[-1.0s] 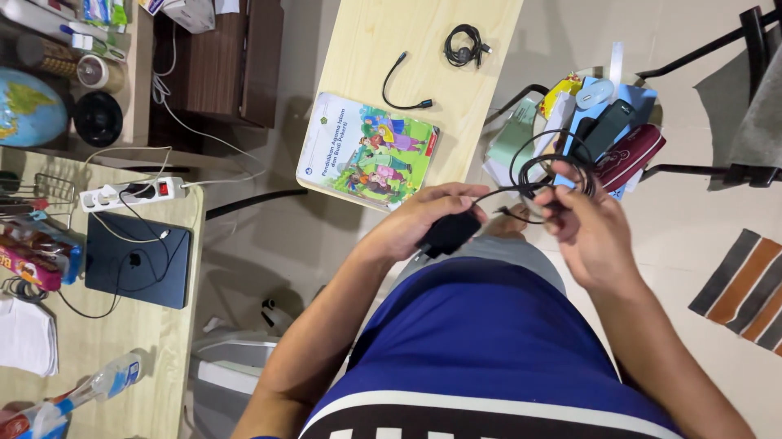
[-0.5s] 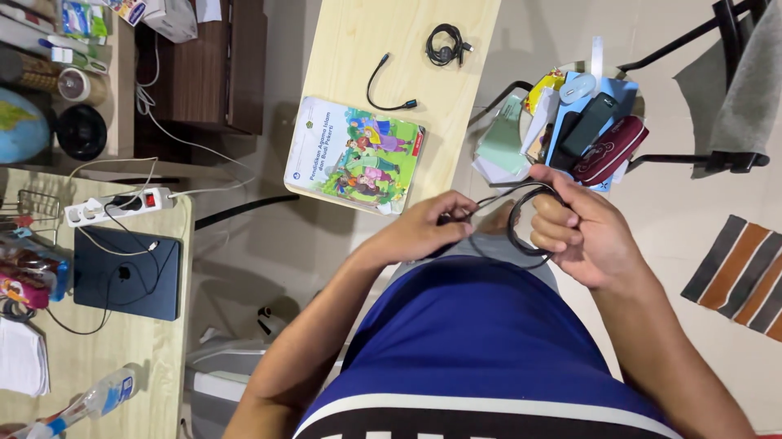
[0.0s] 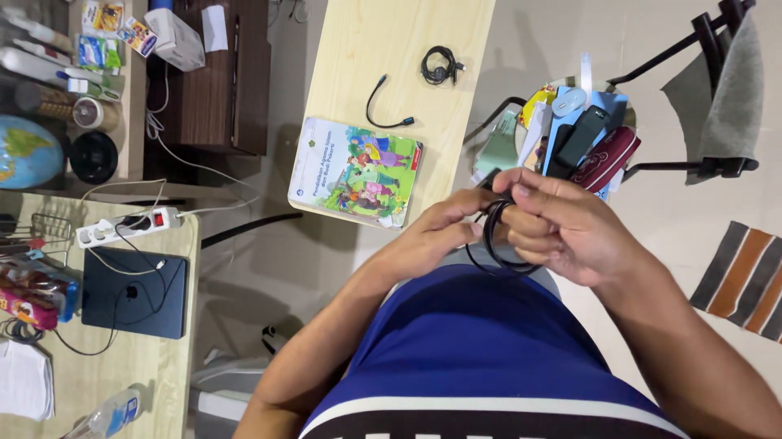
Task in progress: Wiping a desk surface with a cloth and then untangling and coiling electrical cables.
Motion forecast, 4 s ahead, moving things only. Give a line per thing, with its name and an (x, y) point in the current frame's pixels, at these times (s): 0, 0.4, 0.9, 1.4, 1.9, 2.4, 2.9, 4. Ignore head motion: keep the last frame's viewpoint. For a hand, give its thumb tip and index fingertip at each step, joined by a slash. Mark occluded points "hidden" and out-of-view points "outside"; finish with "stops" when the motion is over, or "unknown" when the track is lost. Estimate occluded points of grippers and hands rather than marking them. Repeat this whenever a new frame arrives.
black charger with long cable: (499, 234) (508, 215) (484, 171) (437, 144) (419, 139) (485, 223) (475, 222) (489, 202)
left hand: (491, 234)/(500, 216) (492, 194)/(494, 213) (461, 164)/(474, 178) (411, 143)/(423, 159) (399, 142)/(415, 157) (474, 192)/(463, 226) (476, 178)/(475, 218) (469, 180)/(461, 220)
right hand: (523, 186)/(505, 194) (517, 181)/(506, 170) (512, 197)/(498, 190) (513, 181)/(492, 187) (531, 221)/(513, 206) (537, 180)/(526, 173) (481, 213)/(491, 188) (504, 187)/(491, 183)

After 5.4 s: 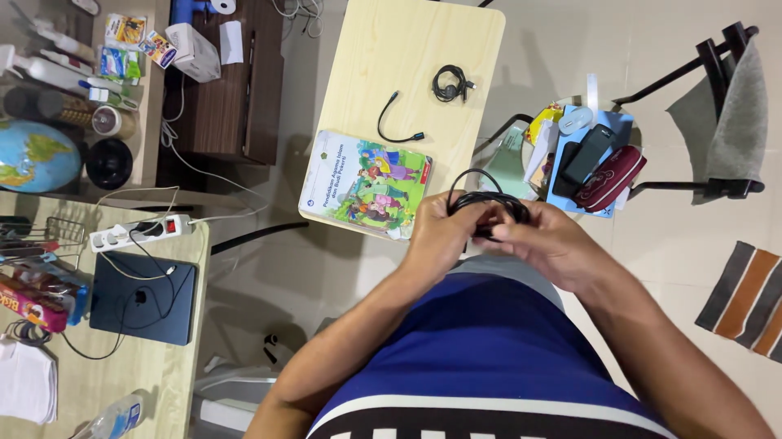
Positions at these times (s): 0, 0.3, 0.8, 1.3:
black charger with long cable: (486, 205) (473, 198) (470, 198) (480, 223)
left hand: (482, 205)/(487, 213) (466, 191)/(465, 211) (456, 196)/(464, 202) (468, 195)/(486, 226)
right hand: (502, 222)/(502, 226) (496, 209)/(512, 205) (503, 212)/(495, 195) (500, 206)/(484, 173)

